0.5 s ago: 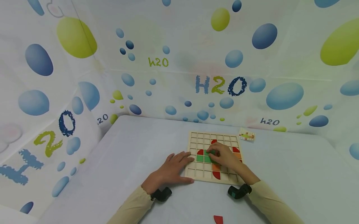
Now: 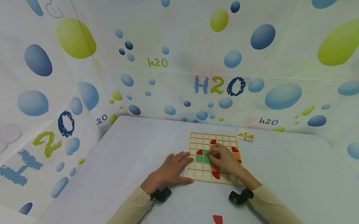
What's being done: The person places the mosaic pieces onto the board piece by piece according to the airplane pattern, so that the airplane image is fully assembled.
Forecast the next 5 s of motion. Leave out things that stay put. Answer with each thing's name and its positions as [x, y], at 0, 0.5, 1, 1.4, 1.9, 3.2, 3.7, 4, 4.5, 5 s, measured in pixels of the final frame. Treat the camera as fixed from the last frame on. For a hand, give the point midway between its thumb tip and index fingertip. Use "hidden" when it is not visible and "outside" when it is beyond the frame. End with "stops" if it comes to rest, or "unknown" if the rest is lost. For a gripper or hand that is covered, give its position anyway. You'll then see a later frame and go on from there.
red quarter-circle mosaic tile: [218, 219] [218, 219] [218, 219] [218, 219] [218, 219] [217, 220] [215, 218] [213, 216] [210, 212] [208, 201]
right hand: [204, 156] [204, 162] [201, 171] [199, 182] [203, 197] [210, 218] [209, 218] [207, 215] [206, 212] [204, 203]

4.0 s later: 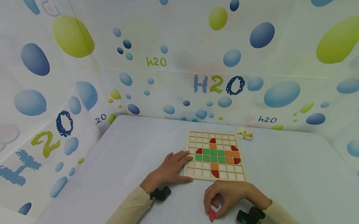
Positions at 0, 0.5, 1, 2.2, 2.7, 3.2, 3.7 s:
red quarter-circle mosaic tile: [212, 215] [210, 211] [207, 200] [200, 177] [199, 169] [196, 161] hidden
right hand: [206, 214] [205, 211] [204, 202] [196, 179] [196, 170] [192, 163] unknown

